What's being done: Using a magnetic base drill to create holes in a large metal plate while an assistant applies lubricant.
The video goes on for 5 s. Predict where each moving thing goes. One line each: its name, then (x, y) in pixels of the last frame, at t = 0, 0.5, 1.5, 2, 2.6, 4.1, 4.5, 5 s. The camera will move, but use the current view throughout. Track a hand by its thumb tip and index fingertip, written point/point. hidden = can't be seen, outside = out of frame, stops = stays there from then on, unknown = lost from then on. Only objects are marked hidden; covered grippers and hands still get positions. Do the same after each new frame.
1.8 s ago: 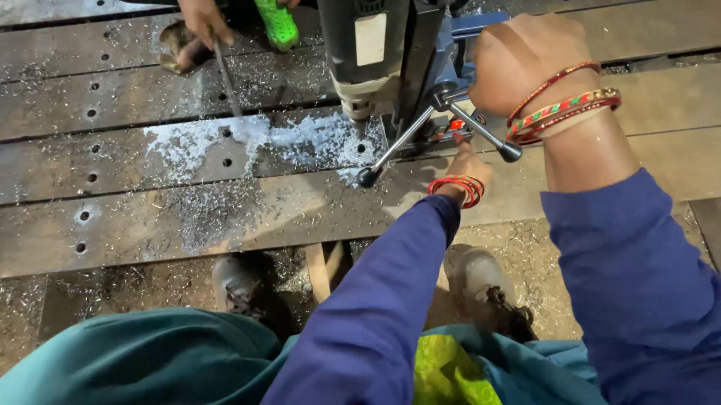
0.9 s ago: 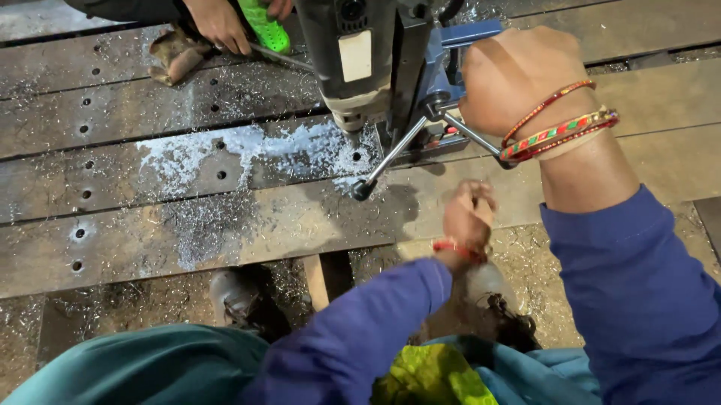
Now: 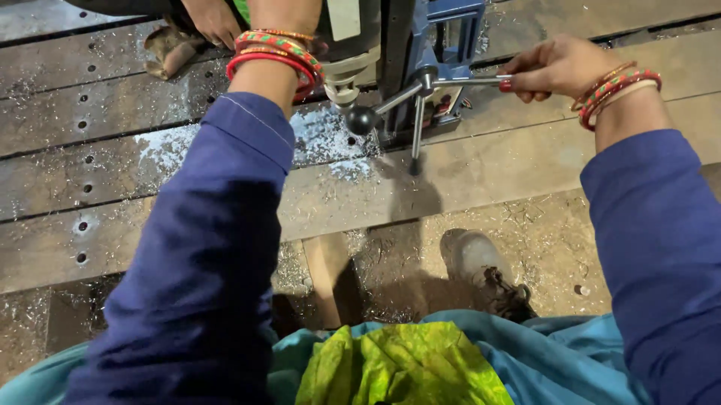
magnetic base drill with three-spoke feed handle: (403, 56) (396, 67) (405, 49) (406, 52) (421, 47) (416, 49) (416, 48) (409, 43)
right hand: (504, 88)/(504, 87) (504, 123)/(497, 120) (495, 116)/(493, 110) (487, 121)/(485, 111) (499, 130)/(496, 117) (496, 129)/(496, 118) (499, 130)/(496, 119) (494, 124)/(490, 117)

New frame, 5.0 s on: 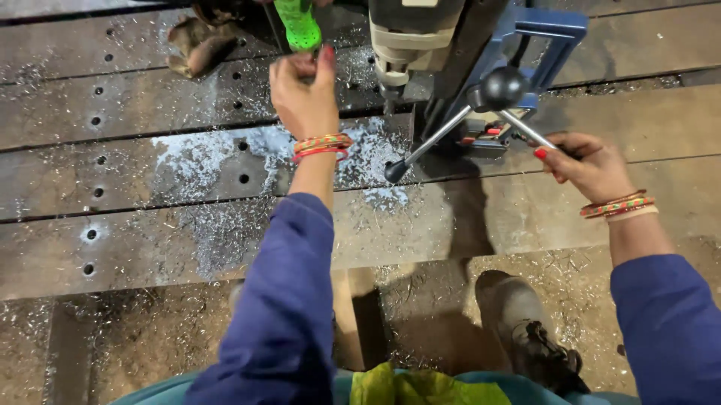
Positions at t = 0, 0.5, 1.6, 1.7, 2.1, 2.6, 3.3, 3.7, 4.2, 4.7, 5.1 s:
magnetic base drill with three-spoke feed handle: (462, 58) (476, 77) (453, 49) (451, 49) (450, 46) (449, 43) (445, 41) (447, 41) (450, 41) (451, 35) (449, 22)
left hand: (333, 54)/(319, 74) (529, 7)/(494, 27) unknown
right hand: (543, 156)/(539, 148) (528, 65)/(524, 51) (510, 128)/(529, 136) (522, 123)/(544, 123) (528, 110)/(555, 120) (532, 107)/(562, 119) (532, 99)/(564, 100) (536, 98)/(565, 97) (535, 96)/(560, 94) (564, 83)/(557, 80) (482, 106)/(509, 41)

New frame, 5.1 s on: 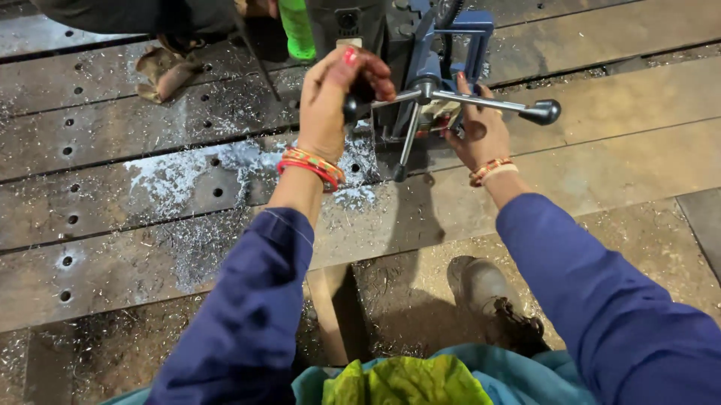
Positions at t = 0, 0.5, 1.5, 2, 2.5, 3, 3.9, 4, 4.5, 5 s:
magnetic base drill with three-spoke feed handle: (401, 68) (404, 73) (404, 69) (395, 83) (399, 77) (402, 79) (393, 64) (391, 62) (411, 71) (396, 73)
left hand: (350, 51)/(377, 69) (372, 49)/(392, 77) (361, 31)/(383, 56) (360, 38)/(379, 55) (356, 90)/(339, 101) (356, 92)/(350, 111) (507, 58)/(504, 52) (500, 58)/(494, 55) (405, 67)/(385, 60) (360, 116)/(342, 112)
right hand: (448, 132)/(464, 75) (455, 125)/(458, 82) (424, 162)/(423, 140) (525, 102)/(493, 108) (502, 70)/(514, 90) (501, 75)/(518, 87) (457, 133)/(446, 164) (458, 133)/(447, 163) (495, 97)/(492, 119) (510, 59)/(519, 65)

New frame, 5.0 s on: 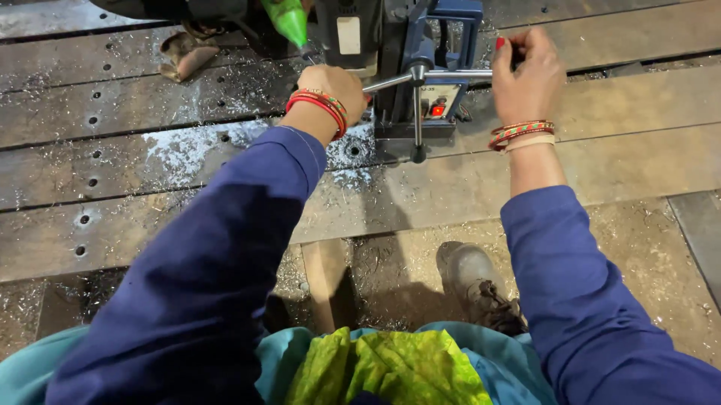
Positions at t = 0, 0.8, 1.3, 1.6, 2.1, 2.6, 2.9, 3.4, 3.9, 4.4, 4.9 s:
right hand: (504, 44)/(514, 50) (562, 18)/(522, 33) (554, 15)/(524, 33) (554, 15)/(525, 34) (581, 21)/(532, 38) (575, 91)/(543, 90) (497, 160)/(486, 165) (375, 217)/(386, 223) (510, 191)/(514, 183) (493, 39)/(482, 79) (468, 61)/(465, 74)

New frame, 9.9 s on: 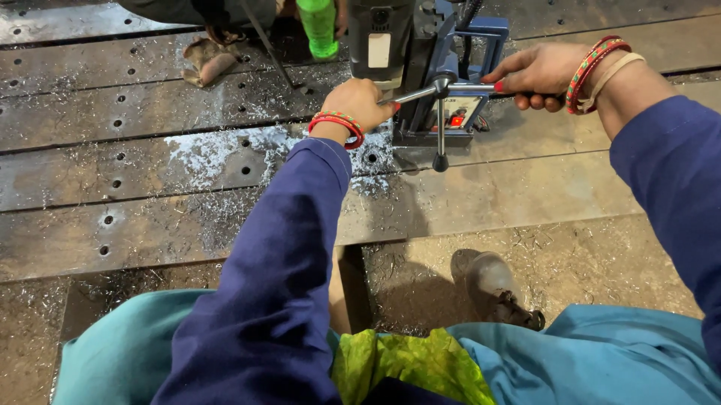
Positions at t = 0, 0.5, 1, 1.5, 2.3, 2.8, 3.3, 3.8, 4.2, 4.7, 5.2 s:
right hand: (501, 88)/(486, 87) (498, 79)/(491, 86) (539, 96)/(530, 105) (533, 153)/(530, 153) (452, 181)/(456, 171) (425, 169)/(416, 166) (423, 166)/(420, 169) (416, 156)/(421, 169) stops

